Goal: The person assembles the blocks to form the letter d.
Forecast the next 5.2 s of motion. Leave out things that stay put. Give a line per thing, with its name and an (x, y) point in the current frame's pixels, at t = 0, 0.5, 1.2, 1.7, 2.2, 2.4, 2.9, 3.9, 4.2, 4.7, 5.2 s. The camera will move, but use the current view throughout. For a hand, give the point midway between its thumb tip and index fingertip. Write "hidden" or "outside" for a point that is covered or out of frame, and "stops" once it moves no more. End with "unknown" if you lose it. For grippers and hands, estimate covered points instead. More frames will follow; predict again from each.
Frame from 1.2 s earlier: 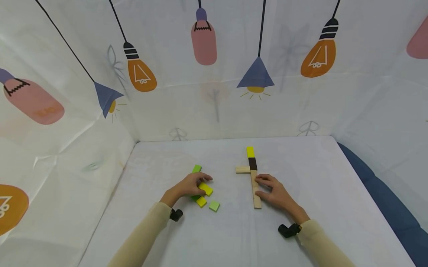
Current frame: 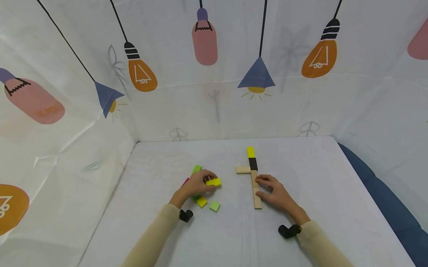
yellow rectangular block: (213, 182) (221, 176) (225, 174) (228, 172) stops
left hand: (216, 185) (224, 179) (228, 177) (231, 174) (231, 173) (231, 173) (232, 173) (231, 171) (222, 168) (204, 165) (197, 170)

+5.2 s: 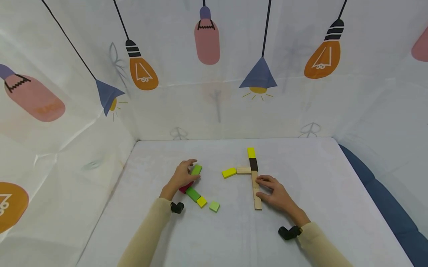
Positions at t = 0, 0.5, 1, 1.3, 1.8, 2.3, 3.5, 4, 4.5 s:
lime green rectangular block: (197, 171) (196, 171) (199, 170) (200, 171) (202, 170) (208, 174) (216, 179) stops
left hand: (198, 170) (198, 172) (200, 171) (200, 171) (202, 170) (209, 175) (218, 182) stops

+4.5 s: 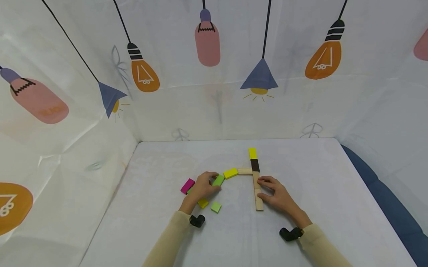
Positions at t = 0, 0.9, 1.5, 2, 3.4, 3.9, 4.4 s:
magenta rectangular block: (187, 186) (187, 186) (187, 186) (188, 186) (189, 184) (221, 198) (239, 202)
left hand: (221, 183) (215, 181) (195, 183) (188, 187) (190, 187) (222, 200) (239, 205)

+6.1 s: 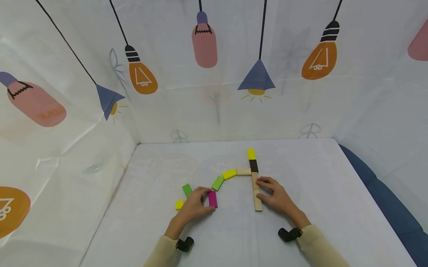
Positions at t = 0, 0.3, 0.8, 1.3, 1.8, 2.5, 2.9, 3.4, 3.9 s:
left hand: (214, 202) (215, 202) (216, 203) (215, 201) (202, 196) (192, 194) (187, 196) (187, 195) (193, 192)

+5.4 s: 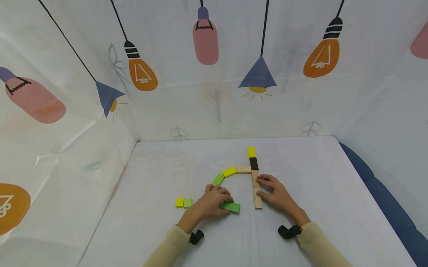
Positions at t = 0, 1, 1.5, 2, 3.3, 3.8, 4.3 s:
left hand: (232, 212) (232, 211) (217, 195) (213, 190) (220, 200) (224, 205) (231, 212)

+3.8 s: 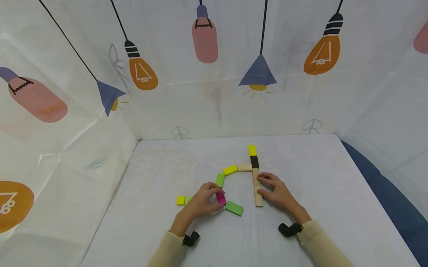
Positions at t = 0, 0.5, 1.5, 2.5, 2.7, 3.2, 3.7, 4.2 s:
small light green square block: (187, 200) (187, 200) hidden (189, 200) (189, 200) (191, 199) (198, 196) (208, 196)
left hand: (225, 204) (231, 210) (213, 201) (190, 203) (190, 204) (192, 203) (200, 200) (210, 200)

